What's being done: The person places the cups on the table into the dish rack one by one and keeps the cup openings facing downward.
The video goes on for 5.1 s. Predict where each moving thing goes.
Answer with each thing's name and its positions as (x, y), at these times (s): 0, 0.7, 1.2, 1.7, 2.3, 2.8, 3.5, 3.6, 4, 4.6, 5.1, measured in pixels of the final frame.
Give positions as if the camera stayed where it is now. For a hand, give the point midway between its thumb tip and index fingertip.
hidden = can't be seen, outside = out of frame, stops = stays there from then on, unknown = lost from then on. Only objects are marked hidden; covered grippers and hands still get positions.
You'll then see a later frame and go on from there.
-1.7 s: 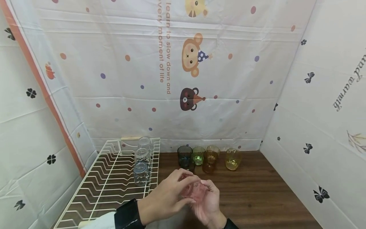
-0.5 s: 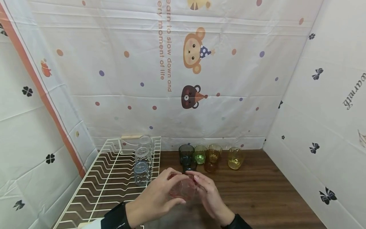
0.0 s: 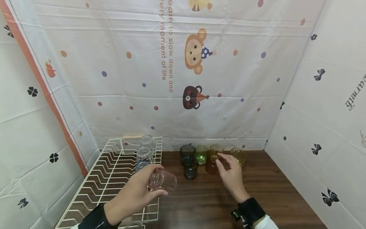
pink glass cup: (163, 181) (135, 181) (139, 188) (144, 188) (142, 190) stops
large yellow glass cup: (238, 156) (238, 156) (238, 156) (238, 156) (237, 167) (236, 168) (237, 173) (237, 174) (237, 174) (227, 171) (221, 176)
left hand: (166, 183) (143, 178) (145, 188) (148, 191) (145, 189) (145, 189) (143, 189) (143, 189) (140, 185) (139, 181) (146, 179)
right hand: (219, 158) (236, 151) (235, 151) (235, 155) (234, 156) (234, 157) (233, 162) (233, 163) (235, 163) (231, 157) (221, 162)

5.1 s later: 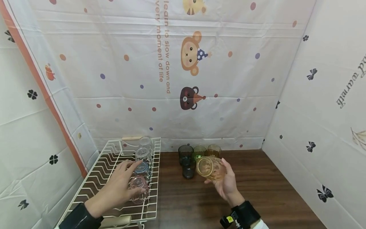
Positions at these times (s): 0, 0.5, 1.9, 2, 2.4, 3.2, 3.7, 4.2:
large yellow glass cup: (209, 168) (210, 168) (178, 190) (177, 190) (171, 192) (136, 188) (122, 193) (125, 195)
left hand: (144, 178) (150, 180) (187, 193) (186, 194) (179, 193) (143, 187) (127, 188) (132, 187)
right hand: (218, 160) (215, 162) (180, 180) (180, 180) (178, 179) (189, 164) stops

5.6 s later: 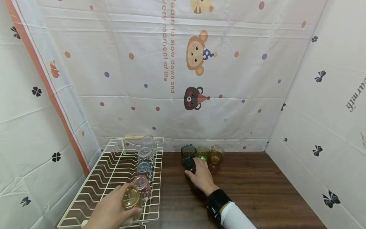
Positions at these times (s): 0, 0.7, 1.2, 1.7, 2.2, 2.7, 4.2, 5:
small smoky gray glass cup: (189, 165) (189, 165) (189, 167) (189, 168) (191, 171) (190, 165) (182, 172) (171, 193)
left hand: (138, 200) (143, 203) (142, 203) (144, 201) (142, 200) (137, 193) (167, 182) (177, 195)
right hand: (191, 166) (191, 166) (190, 168) (191, 168) (192, 167) (192, 164) (190, 167) (175, 185)

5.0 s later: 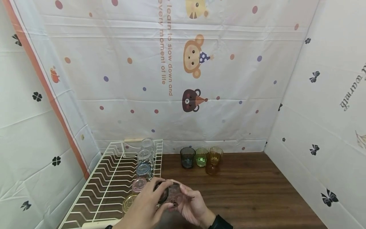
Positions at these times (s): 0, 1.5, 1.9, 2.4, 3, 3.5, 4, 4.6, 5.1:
small smoky gray glass cup: (169, 193) (123, 157) (122, 151) (122, 150) (124, 148) (124, 148) (124, 149) stops
amber brown glass cup: (213, 165) hidden hidden hidden hidden hidden hidden (209, 167) (206, 167)
left hand: (175, 195) (128, 156) (124, 149) (121, 149) (122, 149) (121, 148) (120, 148) (119, 152) (120, 156)
right hand: (174, 186) (210, 156) (210, 158) (210, 158) (210, 158) (210, 158) (210, 158) (210, 158) (208, 161)

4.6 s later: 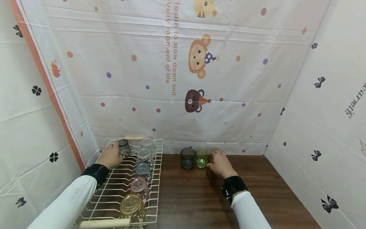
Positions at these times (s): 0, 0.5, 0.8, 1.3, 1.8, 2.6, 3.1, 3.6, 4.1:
amber brown glass cup: (210, 169) (207, 169) (200, 164) (199, 166) (192, 169) (174, 189) (170, 188) (157, 182) (136, 170)
left hand: (118, 150) (120, 155) (122, 161) (129, 167) (152, 172) (177, 187) (174, 186) (161, 181) (135, 167)
right hand: (211, 160) (209, 163) (207, 163) (210, 166) (204, 169) (182, 182) (178, 180) (189, 164) (214, 151)

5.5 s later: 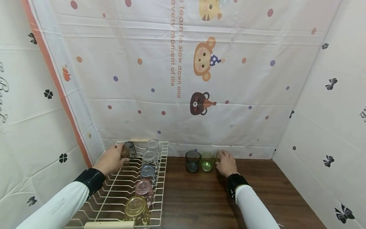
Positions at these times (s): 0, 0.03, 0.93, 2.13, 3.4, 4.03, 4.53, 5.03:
small pale yellow glass cup: (220, 159) (220, 159) (221, 161) (221, 165) (210, 165) (199, 170) (188, 182) (177, 195)
left hand: (125, 153) (125, 153) (124, 153) (122, 154) (142, 168) (154, 181) (169, 185) (187, 190)
right hand: (220, 158) (220, 158) (222, 161) (222, 164) (217, 159) (206, 164) (194, 174) (182, 185)

